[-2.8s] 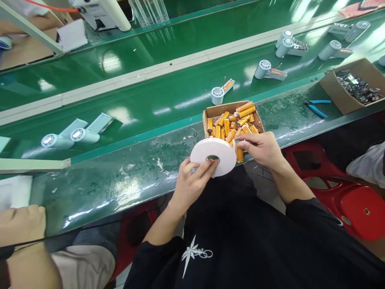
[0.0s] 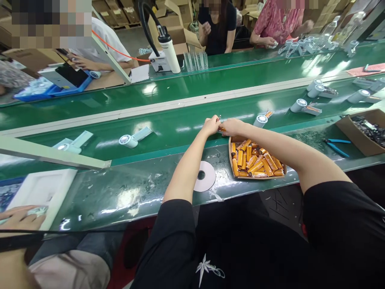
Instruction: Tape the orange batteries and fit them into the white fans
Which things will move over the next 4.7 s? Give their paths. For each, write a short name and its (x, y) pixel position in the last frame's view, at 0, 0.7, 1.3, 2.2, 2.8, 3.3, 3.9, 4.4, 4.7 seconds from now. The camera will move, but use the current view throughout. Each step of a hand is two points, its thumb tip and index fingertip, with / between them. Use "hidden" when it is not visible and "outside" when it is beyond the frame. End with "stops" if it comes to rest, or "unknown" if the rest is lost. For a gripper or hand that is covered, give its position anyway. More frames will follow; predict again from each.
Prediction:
white tape roll: (203, 176) (203, 176) (203, 176) (201, 161) (210, 170) (229, 177) (225, 174) (201, 177) (204, 175)
orange battery: (222, 128) (231, 127) (239, 129) (263, 123) stops
orange battery: hidden hidden hidden hidden (280, 132) (259, 162) (248, 169) (280, 145) (271, 156)
white handheld fan: (219, 128) (225, 128) (229, 128) (256, 123) stops
left hand: (218, 122)/(220, 124) (224, 121)/(225, 123) (232, 119)/(227, 117) (205, 179)/(202, 169) (214, 185)/(211, 175) (225, 192)/(233, 182) (221, 188)/(230, 178) (206, 192)/(207, 183) (195, 169)/(193, 160)
right hand: (224, 135)/(221, 130) (230, 134)/(226, 130) (241, 130)/(240, 130) (234, 217)/(242, 220) (275, 136)/(273, 124) (259, 163)/(256, 157) (245, 175)/(245, 174) (280, 146)/(279, 137) (272, 161)/(264, 157)

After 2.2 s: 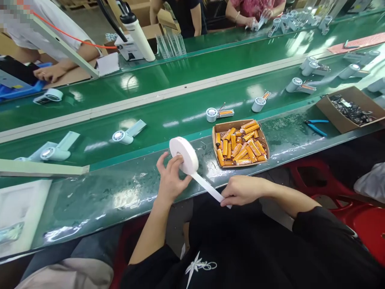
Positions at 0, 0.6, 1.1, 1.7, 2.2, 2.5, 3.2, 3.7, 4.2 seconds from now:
white tape roll: (183, 155) (194, 164) (214, 167) (208, 165) (187, 171) (189, 169) stops
orange battery: hidden (260, 117) (239, 149) (231, 157) (258, 131) (250, 142) (241, 145) (210, 119) (200, 117)
white handheld fan: (129, 134) (129, 134) (129, 134) (129, 134) (129, 134) (129, 134) (153, 123) (185, 123) (190, 121)
left hand: (191, 173)/(185, 163) (200, 178)/(196, 168) (212, 183)/(218, 172) (208, 179)/(214, 169) (194, 185)/(194, 176) (181, 164)/(178, 155) (159, 129)/(152, 119) (186, 128)/(190, 127) (192, 116)/(193, 117)
right hand: (220, 205)/(228, 206) (255, 122)/(253, 109) (238, 150)/(237, 144) (227, 164)/(229, 163) (257, 131)/(258, 123) (250, 148)/(245, 144) (241, 144)/(251, 139) (207, 120)/(208, 98) (198, 118)/(194, 113)

